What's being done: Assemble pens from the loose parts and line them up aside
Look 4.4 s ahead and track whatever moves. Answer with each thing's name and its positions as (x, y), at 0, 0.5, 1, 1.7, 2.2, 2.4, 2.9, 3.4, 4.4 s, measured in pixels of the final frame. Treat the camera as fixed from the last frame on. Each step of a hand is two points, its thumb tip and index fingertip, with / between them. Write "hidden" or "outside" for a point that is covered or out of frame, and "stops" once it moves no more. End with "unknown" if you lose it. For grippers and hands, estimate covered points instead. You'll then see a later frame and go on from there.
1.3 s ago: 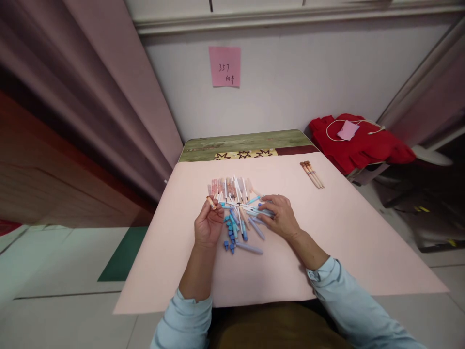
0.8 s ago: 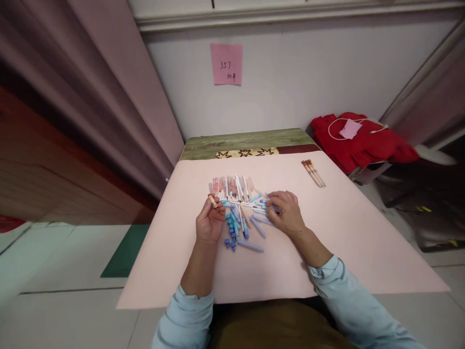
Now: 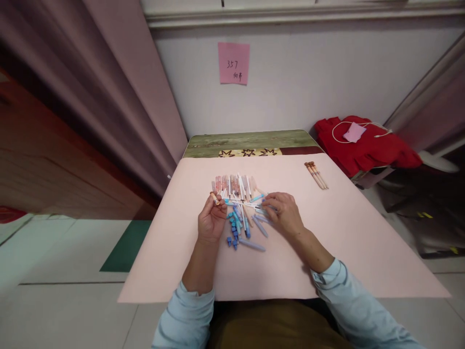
short peach and brown patterned pen section: (215, 199) (216, 200) (217, 200) (218, 200) (227, 180) (226, 182) (245, 188) (249, 189) (249, 190)
left hand: (214, 198)/(214, 193) (214, 198)/(215, 192) (215, 198)/(216, 192) (217, 198)/(217, 192) (225, 178)/(227, 174) (225, 182)/(226, 180) (245, 188)/(245, 187) (247, 188)/(248, 188) (253, 189)/(250, 191)
right hand: (266, 206)/(262, 206) (265, 208)/(261, 209) (253, 210)/(252, 213) (253, 206)/(254, 208) (256, 203)/(254, 205) (257, 196)/(257, 198) (258, 190)/(258, 195) (260, 192)/(258, 185) (258, 194)/(256, 190)

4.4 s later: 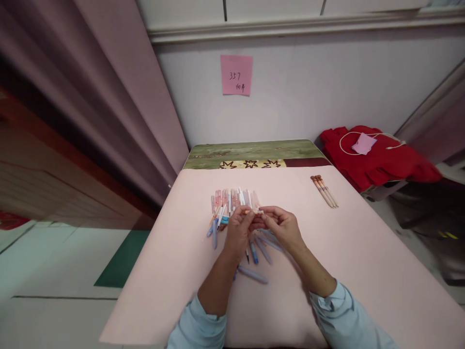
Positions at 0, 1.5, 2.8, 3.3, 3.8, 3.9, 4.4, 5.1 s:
short peach and brown patterned pen section: (252, 211) (246, 208) (227, 203) (229, 204) (230, 204) (231, 205) (238, 207) (249, 211)
left hand: (257, 212)/(253, 212) (240, 208)/(243, 207) (222, 205)/(226, 203) (224, 205)/(228, 204) (226, 205)/(229, 204) (227, 205)/(230, 204) (233, 206)/(236, 206) (250, 210)/(252, 209)
right hand: (263, 217)/(260, 210) (275, 208)/(271, 204) (285, 213)/(282, 214) (276, 222)/(276, 226) (273, 218)/(273, 220) (273, 218)/(273, 220) (273, 217)/(273, 219) (264, 219)/(263, 216)

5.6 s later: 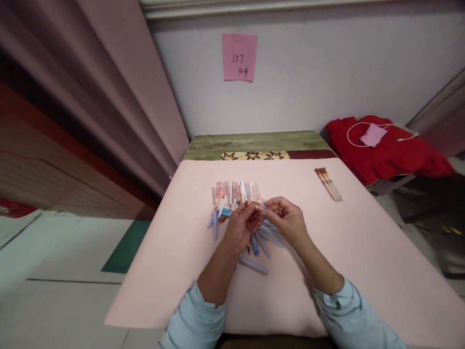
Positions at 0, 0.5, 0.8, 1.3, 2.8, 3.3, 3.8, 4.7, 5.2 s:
short peach and brown patterned pen section: (251, 205) (235, 196) (237, 197) (237, 201) (242, 201) (228, 197) stops
left hand: (256, 205)/(258, 205) (231, 199)/(234, 198) (231, 199)/(236, 198) (235, 203)/(235, 199) (241, 203)/(241, 202) (223, 198)/(226, 196) stops
right hand: (261, 213)/(266, 207) (270, 207)/(269, 209) (265, 210)/(267, 215) (263, 213)/(264, 217) (275, 201)/(272, 209) (290, 208)/(290, 213) (287, 212)/(288, 215) (281, 215)/(286, 219) (274, 220)/(278, 221)

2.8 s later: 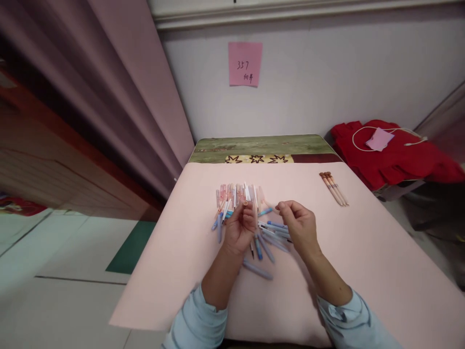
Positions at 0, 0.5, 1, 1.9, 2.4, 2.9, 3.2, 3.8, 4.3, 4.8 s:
short peach and brown patterned pen section: (246, 204) (232, 200) (229, 197) (231, 198) (232, 197) (220, 205) (218, 209) (215, 208) (221, 207) (226, 210)
left hand: (245, 206)/(245, 205) (227, 201)/(230, 198) (227, 201)/(230, 196) (228, 200)/(230, 196) (229, 200)/(231, 196) (218, 207)/(220, 203) (219, 210)/(221, 206) (214, 209)/(216, 206) (220, 210)/(220, 204) (228, 212)/(231, 209)
right hand: (280, 205)/(276, 212) (294, 212)/(294, 217) (291, 216)/(292, 219) (285, 219)/(290, 223) (278, 224)/(282, 225) (290, 212)/(289, 215) (284, 216)/(284, 217) (293, 212)/(290, 212) (300, 209)/(296, 208) (297, 211)/(295, 211)

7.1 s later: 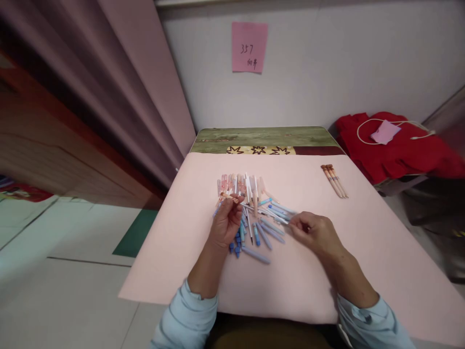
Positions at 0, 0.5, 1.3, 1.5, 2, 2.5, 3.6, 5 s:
short peach and brown patterned pen section: (230, 197) (217, 196) (219, 196) stops
white ink refill: (277, 215) (285, 204) (240, 203) stops
left hand: (232, 199)/(234, 198) (221, 196)/(223, 195) (223, 197)/(224, 195) stops
right hand: (292, 226)/(294, 230) (292, 218)/(293, 221) (255, 205)/(261, 208) (253, 203)/(260, 208) (264, 219)/(265, 221) (263, 220)/(264, 222) (261, 220)/(259, 226) (279, 188)/(279, 192)

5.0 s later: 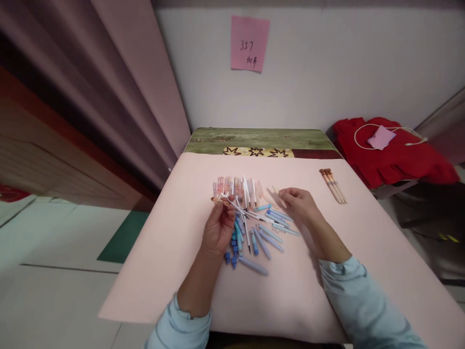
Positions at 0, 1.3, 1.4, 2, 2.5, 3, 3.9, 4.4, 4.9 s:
short peach and brown patterned pen section: (219, 202) (217, 201) (218, 201) (221, 202) (224, 202) (228, 192) (243, 184) (251, 187) (250, 188)
peach pen barrel: (276, 197) hidden hidden hidden hidden (270, 204) (271, 195) stops
left hand: (222, 203)/(225, 200) (220, 203)/(222, 202) (221, 203)/(223, 201) (225, 203)/(228, 202) (227, 203)/(229, 202) (228, 193)/(231, 190) (246, 184)/(245, 185) (258, 187)/(257, 187) (256, 188)/(257, 190)
right hand: (280, 193)/(280, 197) (258, 228)/(256, 225) (258, 227)/(256, 225) (258, 226)/(257, 223) (258, 226)/(257, 224) (272, 210)/(269, 205) (271, 195)/(272, 193) (274, 199)/(273, 196) (274, 201)/(275, 200)

